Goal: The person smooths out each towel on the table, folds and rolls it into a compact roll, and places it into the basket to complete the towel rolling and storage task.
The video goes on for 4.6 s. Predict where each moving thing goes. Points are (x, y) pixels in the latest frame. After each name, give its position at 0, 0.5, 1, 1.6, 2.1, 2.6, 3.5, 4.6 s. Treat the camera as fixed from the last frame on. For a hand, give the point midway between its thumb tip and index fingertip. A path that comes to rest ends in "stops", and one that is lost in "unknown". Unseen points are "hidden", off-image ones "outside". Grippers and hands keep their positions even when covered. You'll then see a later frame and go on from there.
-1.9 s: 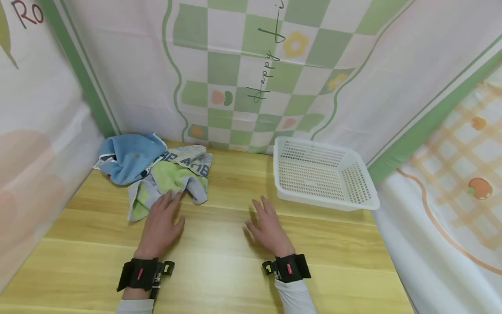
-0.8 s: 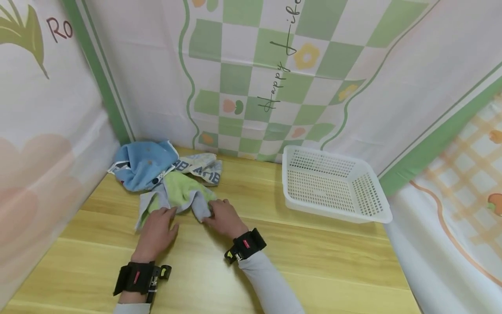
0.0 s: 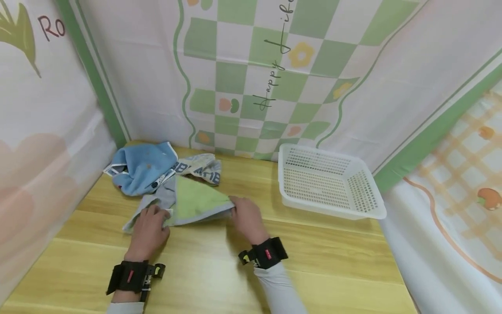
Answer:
green and gray frog towel: (187, 202) (218, 199) (239, 223) (237, 227) (232, 238) (230, 237) stops
left hand: (174, 223) (185, 229) (187, 230) (193, 218) (190, 229) (183, 200) (199, 207) (192, 193)
right hand: (237, 205) (283, 191) (311, 244) (258, 237) (278, 235) (297, 208) (281, 229) (303, 214)

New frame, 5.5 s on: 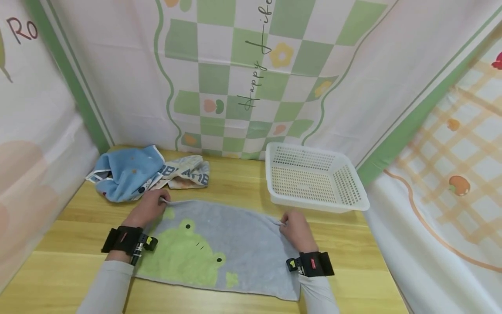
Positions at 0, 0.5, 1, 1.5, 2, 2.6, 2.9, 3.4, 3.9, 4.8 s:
green and gray frog towel: (221, 249) (224, 242) (233, 216) (232, 220) (232, 223) (233, 224) (235, 217) stops
left hand: (174, 203) (173, 196) (175, 184) (174, 215) (173, 230) (173, 238) (182, 222) (187, 204) (183, 234) (205, 214)
right hand: (291, 227) (301, 213) (315, 195) (303, 231) (302, 242) (303, 244) (302, 238) (307, 228) (308, 237) (265, 240)

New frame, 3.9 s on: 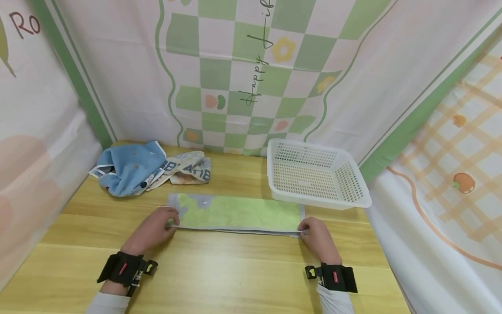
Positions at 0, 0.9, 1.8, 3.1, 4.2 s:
green and gray frog towel: (237, 215) (237, 215) (247, 218) (267, 223) (263, 225)
left hand: (184, 229) (206, 210) (211, 214) (223, 219) (243, 209)
right hand: (309, 234) (266, 236) (300, 227) (337, 232) (307, 201)

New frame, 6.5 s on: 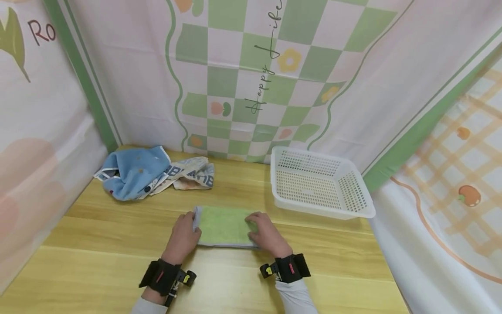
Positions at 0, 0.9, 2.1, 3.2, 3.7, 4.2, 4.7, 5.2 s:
green and gray frog towel: (227, 227) (227, 225) (234, 217) (238, 214) stops
left hand: (203, 224) (216, 228) (236, 214) (240, 224) (242, 249) (238, 240) (242, 241) (240, 234)
right hand: (255, 229) (251, 231) (247, 244) (248, 249) (251, 248) (249, 242) (251, 241) (251, 238)

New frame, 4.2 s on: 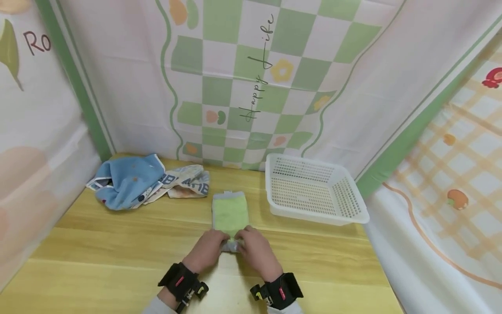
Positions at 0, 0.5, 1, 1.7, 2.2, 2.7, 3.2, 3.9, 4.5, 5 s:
green and gray frog towel: (231, 219) (231, 219) (230, 220) (234, 223) (231, 223) (229, 235) (232, 229) (233, 227) (235, 234) (233, 232)
left hand: (233, 247) (237, 248) (235, 241) (238, 239) (236, 236) (231, 246) (235, 235) (239, 224) (242, 233) (242, 234)
right hand: (245, 249) (246, 248) (247, 245) (241, 240) (242, 238) (242, 242) (243, 238) (245, 230) (246, 227) (242, 237)

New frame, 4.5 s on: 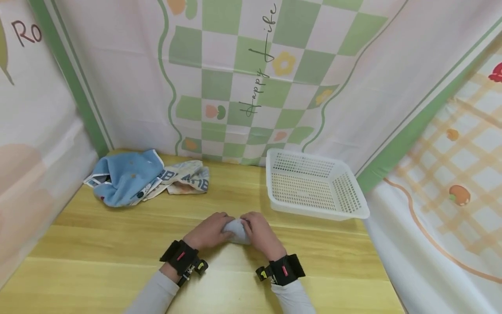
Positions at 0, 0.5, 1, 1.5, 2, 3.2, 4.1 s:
green and gray frog towel: (236, 230) (234, 228) (232, 228) (241, 224) (301, 201) (280, 183) (281, 186)
left hand: (243, 230) (243, 230) (242, 231) (251, 220) (280, 205) (287, 207) (274, 206)
right hand: (247, 224) (243, 233) (244, 236) (255, 236) (311, 213) (291, 187) (287, 183)

